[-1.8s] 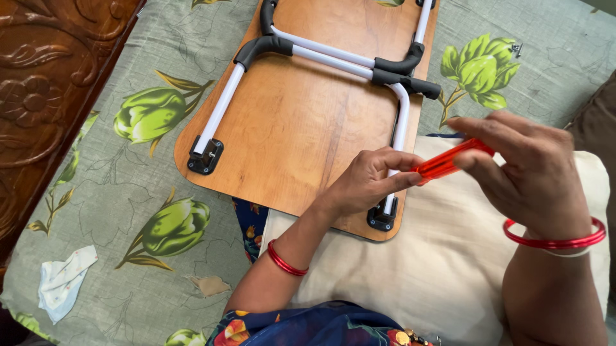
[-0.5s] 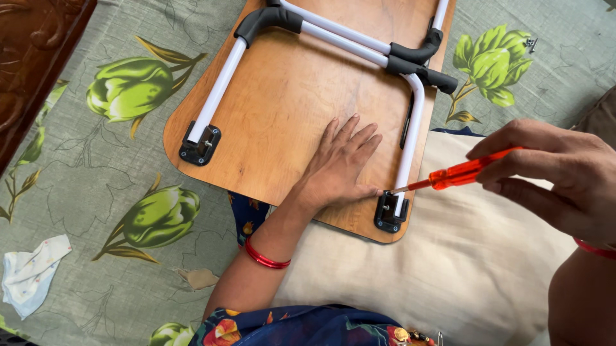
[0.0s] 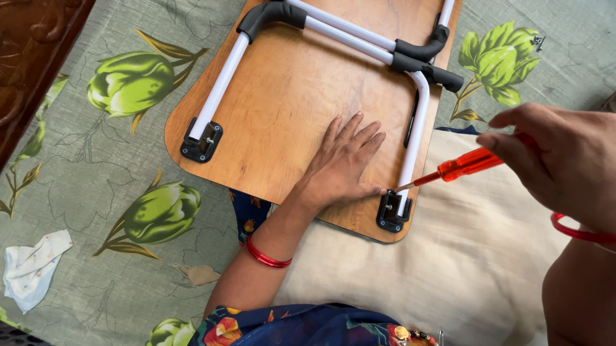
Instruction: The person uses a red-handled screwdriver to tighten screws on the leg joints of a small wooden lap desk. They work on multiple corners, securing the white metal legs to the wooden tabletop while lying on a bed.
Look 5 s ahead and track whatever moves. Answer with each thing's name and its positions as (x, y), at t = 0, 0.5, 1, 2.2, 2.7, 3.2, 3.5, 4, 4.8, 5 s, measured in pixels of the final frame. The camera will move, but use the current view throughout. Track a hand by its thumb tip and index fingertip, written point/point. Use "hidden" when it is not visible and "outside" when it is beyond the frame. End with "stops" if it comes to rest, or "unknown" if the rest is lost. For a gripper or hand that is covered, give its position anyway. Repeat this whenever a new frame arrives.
red-handled screwdriver: (464, 165) (466, 173) (469, 169) (453, 161) (454, 160) (450, 161) (456, 161) (452, 161) stops
left hand: (383, 195)/(379, 133) (383, 191)/(383, 131) (379, 166)/(382, 125) (373, 141)/(372, 125) stops
right hand: (481, 135)/(499, 123) (496, 172)/(490, 163) (495, 162)/(500, 137) (459, 146)/(476, 132) (459, 146)/(476, 127) (454, 145)/(471, 129) (462, 144)/(480, 127) (457, 148)/(474, 131) (455, 146)/(471, 127) (458, 148)/(475, 131)

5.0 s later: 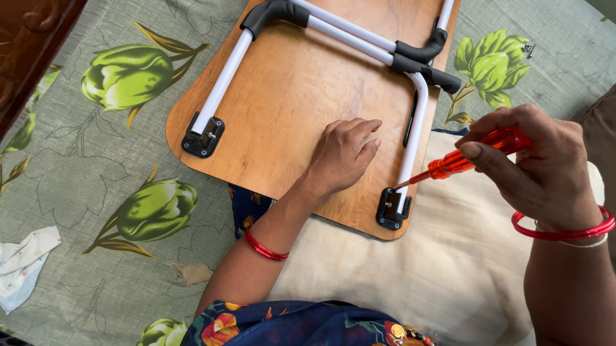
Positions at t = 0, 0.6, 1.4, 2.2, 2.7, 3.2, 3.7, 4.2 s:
red-handled screwdriver: (457, 162) (456, 167) (464, 181) (459, 176) (462, 170) (468, 172) stops
left hand: (377, 140)/(377, 124) (376, 140)/(378, 124) (376, 140)/(378, 125) (377, 140)/(378, 124) (376, 140)/(378, 125) (355, 151)/(365, 156) (358, 160)/(379, 183) (366, 164)/(387, 193)
right hand: (465, 148)/(481, 133) (473, 156)/(474, 144) (482, 174)/(464, 165) (481, 188)/(472, 180) (484, 162)/(487, 146) (486, 153)/(482, 135) (490, 180)/(486, 159) (484, 167)/(487, 140)

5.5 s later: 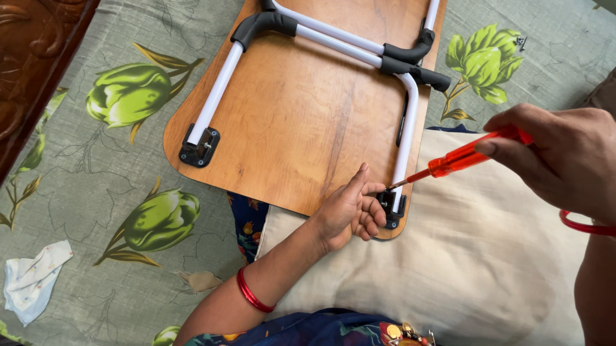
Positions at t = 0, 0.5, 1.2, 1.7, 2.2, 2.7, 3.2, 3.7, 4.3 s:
red-handled screwdriver: (458, 161) (461, 168) (455, 159) (460, 162) (461, 176) (462, 161) (457, 169) stops
right hand: (487, 148)/(495, 129) (490, 133)/(485, 110) (484, 153)/(480, 136) (475, 142)/(486, 123) (486, 164)/(476, 147) (475, 147)/(485, 117) (476, 150)/(488, 129) (476, 179)/(473, 152) (467, 158)/(474, 131)

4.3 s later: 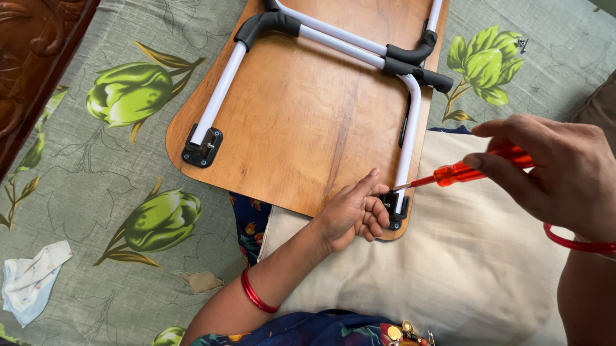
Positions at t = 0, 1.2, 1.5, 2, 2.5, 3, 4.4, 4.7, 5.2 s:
red-handled screwdriver: (462, 171) (457, 170) (457, 169) (458, 164) (466, 162) (503, 153) (567, 127) (552, 118) (546, 117)
small dark screw: hidden (390, 191) (390, 191) (390, 191) (392, 190) (392, 178) hidden hidden (509, 66)
left hand: (372, 169)/(388, 191) (375, 173)/(389, 195) (373, 171)/(386, 191) (372, 171)/(386, 191) (368, 169)/(390, 186) (370, 178)/(388, 186) (452, 122)/(444, 135) (461, 118)/(452, 129) (487, 88)/(481, 86)
right hand: (472, 159)/(479, 133) (464, 165)/(471, 138) (469, 164)/(480, 138) (472, 164)/(481, 130) (487, 150)/(496, 121) (561, 130)/(572, 116) (575, 139)/(566, 137) (560, 136)/(553, 134) (555, 133)/(547, 130)

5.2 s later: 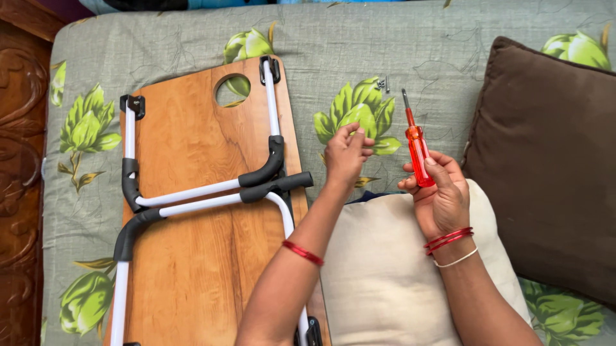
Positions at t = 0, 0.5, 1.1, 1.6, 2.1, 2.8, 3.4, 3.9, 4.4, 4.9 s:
red-handled screwdriver: (416, 143) (358, 181) (411, 208) (315, 307) (313, 300) (320, 298) (298, 300) (297, 283) (297, 306) (294, 299)
left hand: (361, 130)/(361, 125) (294, 233)/(295, 218) (283, 270)/(281, 252) (282, 272)/(288, 255) (281, 272)/(290, 255) (282, 272)/(290, 255) (290, 304)/(303, 280) (307, 310)/(310, 304) (309, 298)/(304, 289) (314, 298)/(299, 290)
right hand: (431, 159)/(428, 152) (388, 181)/(390, 169) (484, 163)/(471, 156) (370, 266)/(319, 257) (356, 256)/(316, 252) (343, 251)/(309, 246) (269, 301)/(255, 295) (256, 295)/(251, 280) (255, 278)/(246, 280) (255, 296)/(299, 286)

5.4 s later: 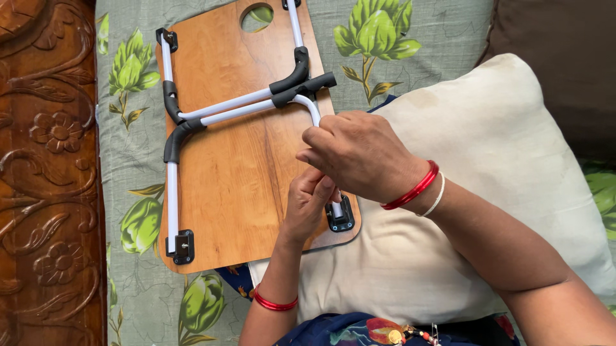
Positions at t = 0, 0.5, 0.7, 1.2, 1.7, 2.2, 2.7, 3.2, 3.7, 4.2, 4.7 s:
red-handled screwdriver: (327, 175) (322, 180) (319, 150) (321, 160) (322, 170) (305, 157) (315, 166) (326, 176) (324, 171) (325, 161) (325, 174)
left hand: (328, 178)/(341, 172) (332, 182)/(334, 178) (337, 177)/(335, 176) (336, 185)/(328, 177) (323, 178)/(331, 174) (306, 179)/(321, 159) (332, 178)/(333, 163) (317, 175)/(336, 169) (341, 183)/(333, 164) (320, 178)/(344, 174) (334, 184)/(330, 164)
right hand: (300, 157)/(324, 150) (301, 167)/(306, 155) (302, 150)/(312, 133) (300, 167)/(312, 157) (300, 160)/(315, 137) (300, 169)/(309, 154) (301, 159)/(314, 138) (312, 157)/(300, 144) (309, 156)/(314, 135) (304, 174)/(319, 146) (313, 157)/(302, 147)

